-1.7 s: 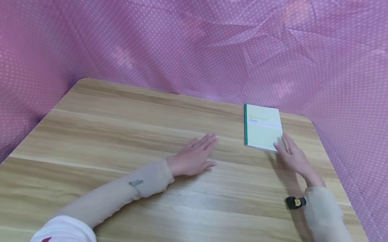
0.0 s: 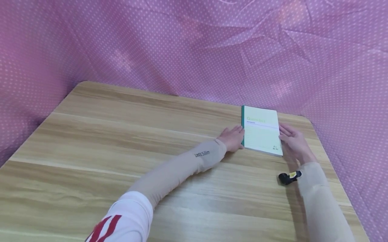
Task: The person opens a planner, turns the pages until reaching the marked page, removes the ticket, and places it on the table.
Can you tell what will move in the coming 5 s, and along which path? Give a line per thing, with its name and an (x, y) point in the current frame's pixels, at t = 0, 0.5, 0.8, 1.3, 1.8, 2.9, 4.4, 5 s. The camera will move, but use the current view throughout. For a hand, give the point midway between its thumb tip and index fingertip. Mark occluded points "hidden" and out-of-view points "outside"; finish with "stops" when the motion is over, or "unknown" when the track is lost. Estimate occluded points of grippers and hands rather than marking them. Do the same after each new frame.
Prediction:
pale green notebook planner: (261, 130) (256, 133) (250, 137) (237, 142) (222, 149) (205, 163) stops
left hand: (241, 138) (235, 141) (228, 145) unknown
right hand: (277, 129) (272, 133) (268, 136) (255, 141) (242, 148) (226, 163) (219, 138) (220, 134)

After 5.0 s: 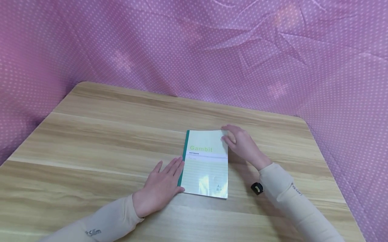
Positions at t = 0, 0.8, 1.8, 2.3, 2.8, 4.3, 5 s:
pale green notebook planner: (204, 163) (204, 160) (191, 157) (183, 159) stops
left hand: (181, 176) (188, 173) (161, 159) (165, 166) (164, 167) unknown
right hand: (219, 133) (217, 143) (195, 175) (212, 181) (212, 182) (212, 135) (218, 141)

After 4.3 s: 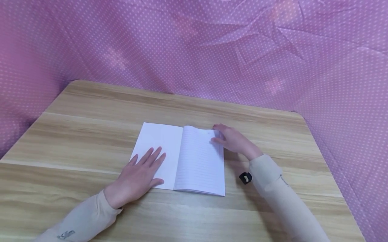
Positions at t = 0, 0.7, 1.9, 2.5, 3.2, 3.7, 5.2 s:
right hand: (210, 134) (216, 139) (212, 149) (185, 159) (169, 181) (169, 182) (209, 142)

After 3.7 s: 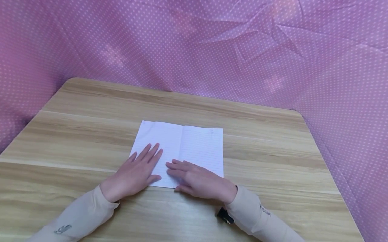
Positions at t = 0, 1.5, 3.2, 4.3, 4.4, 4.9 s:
right hand: (168, 180) (208, 140) (219, 146) (220, 157) (218, 155) (191, 156)

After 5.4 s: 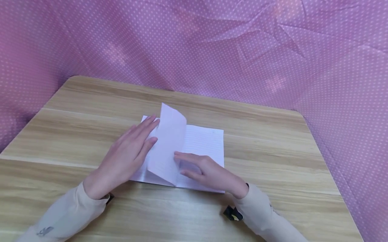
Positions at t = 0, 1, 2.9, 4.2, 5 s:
left hand: (155, 131) (156, 162) unknown
right hand: (176, 163) (170, 173) (213, 132) (220, 145) (221, 159)

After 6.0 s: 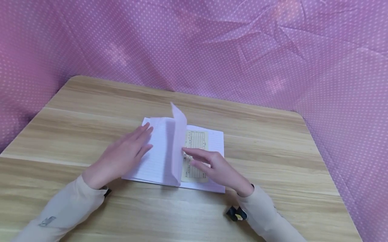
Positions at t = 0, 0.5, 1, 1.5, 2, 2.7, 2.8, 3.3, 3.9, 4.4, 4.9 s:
cream printed paper ticket: (195, 156) (195, 156) (195, 156) (195, 156) (195, 156) (197, 156) (201, 156) (230, 155) (252, 161) stops
left hand: (150, 137) (153, 143) (155, 159) (155, 159) unknown
right hand: (184, 156) (170, 165) (168, 169) (184, 154) (208, 152) (205, 153) (209, 153) (238, 153) (258, 159) (259, 154) (215, 170)

